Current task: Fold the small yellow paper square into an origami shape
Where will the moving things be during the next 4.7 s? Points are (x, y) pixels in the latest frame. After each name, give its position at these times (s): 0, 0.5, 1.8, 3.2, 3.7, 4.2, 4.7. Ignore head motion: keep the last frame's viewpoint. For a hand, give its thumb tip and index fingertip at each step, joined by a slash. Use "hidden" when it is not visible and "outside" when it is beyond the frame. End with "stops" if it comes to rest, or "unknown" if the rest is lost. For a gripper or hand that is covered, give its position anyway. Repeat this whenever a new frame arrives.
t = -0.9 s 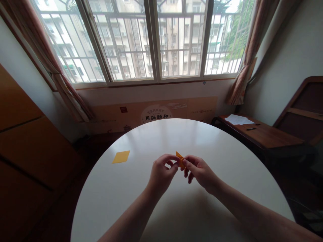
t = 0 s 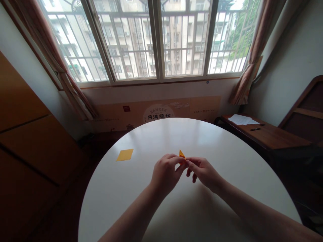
folded yellow origami paper: (182, 155) (181, 156) (181, 155) (185, 160) stops

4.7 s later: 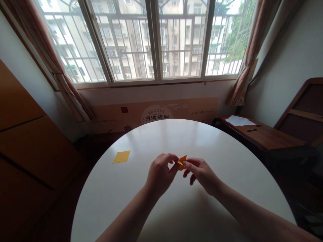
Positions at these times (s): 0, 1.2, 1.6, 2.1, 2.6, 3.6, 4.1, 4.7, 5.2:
left hand: (176, 164)/(178, 163) (178, 163)/(176, 165) (177, 166)/(177, 166) (177, 169)/(178, 167) (180, 165)/(176, 165) (179, 164)/(178, 165) (181, 163)/(177, 162) (182, 161)/(180, 161) (181, 160)/(178, 161)
right hand: (182, 162)/(178, 166) (184, 162)/(177, 168) (179, 168)/(176, 166) (179, 168)/(178, 168) (184, 169)/(176, 166) (182, 163)/(177, 164) stops

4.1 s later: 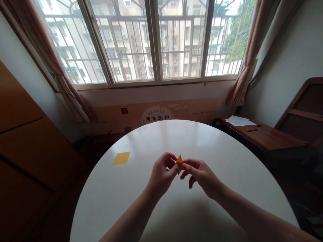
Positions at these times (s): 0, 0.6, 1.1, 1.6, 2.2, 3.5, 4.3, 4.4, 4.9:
left hand: (182, 164)/(177, 163) (182, 163)/(180, 163) (181, 161)/(178, 163) (179, 162)/(177, 159) (183, 165)/(183, 162) (178, 158)/(184, 164) (178, 158)/(184, 164) (177, 157)/(184, 164) (175, 166)/(181, 162)
right hand: (181, 165)/(176, 165) (184, 164)/(178, 168) (183, 164)/(178, 168) (178, 171)/(176, 168) (177, 170)/(180, 172) (183, 170)/(185, 169) (185, 172)/(184, 172) (185, 172)/(184, 172) (186, 168)/(186, 168)

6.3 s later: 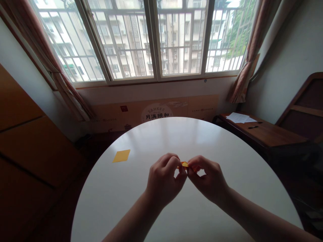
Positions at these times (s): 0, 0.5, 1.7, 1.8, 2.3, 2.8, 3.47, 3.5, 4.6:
folded yellow origami paper: (185, 165) (185, 163) (182, 162) (182, 162) (181, 167) (184, 165) (184, 169) stops
left hand: (180, 167)/(180, 172) (186, 167)/(186, 157) (176, 160)/(180, 157) (177, 160)/(180, 157) (179, 160)/(181, 156) (186, 161)/(188, 164) (183, 161)/(185, 163) (183, 161)/(185, 163) (185, 162)/(186, 165)
right hand: (189, 168)/(189, 169) (189, 165)/(189, 165) (185, 164)/(184, 159) (184, 163)/(184, 161) (181, 166)/(180, 173) (183, 165)/(181, 172) (183, 168)/(180, 176) stops

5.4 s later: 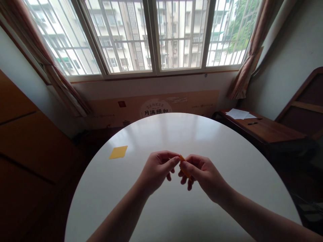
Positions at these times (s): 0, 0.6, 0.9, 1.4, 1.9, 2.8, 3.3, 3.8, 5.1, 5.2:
folded yellow origami paper: (184, 167) (183, 170) (184, 170) (183, 169) (185, 170) (182, 159) (184, 157) (184, 156) (183, 169) (183, 169)
left hand: (183, 158)/(183, 162) (178, 161)/(179, 165) (176, 156)/(177, 161) (179, 159)/(182, 167) (174, 151)/(177, 156) (180, 158)/(177, 164) (184, 158)/(185, 167) (186, 159)/(189, 170) (183, 160)/(183, 163) (183, 161)/(183, 164)
right hand: (181, 162)/(180, 170) (179, 166)/(178, 174) (180, 164)/(180, 173) (179, 164)/(180, 173) (180, 164)/(182, 173) (184, 158)/(182, 163) (185, 156)/(182, 158) (184, 157)/(180, 161) (181, 162)/(176, 169) (181, 162)/(177, 169)

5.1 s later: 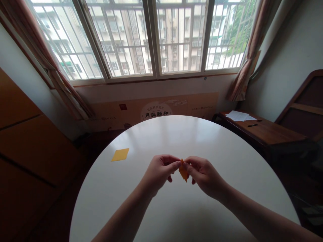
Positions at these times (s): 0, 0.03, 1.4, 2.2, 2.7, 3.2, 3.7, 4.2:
folded yellow origami paper: (184, 171) (184, 171) (186, 174) (185, 175) (186, 161) (183, 161) (181, 168) (183, 171)
left hand: (184, 163)/(184, 165) (184, 163)/(184, 166) (184, 164)/(183, 164) (184, 162)/(184, 164) (190, 168)/(189, 171) (180, 157)/(181, 164) (181, 156)/(179, 163) (182, 159)/(182, 164)
right hand: (182, 164)/(178, 171) (182, 164)/(178, 171) (183, 166)/(182, 176) (180, 167)/(178, 173) (185, 158)/(184, 163) (184, 162)/(186, 167) (181, 168)/(181, 174) (180, 165)/(178, 173)

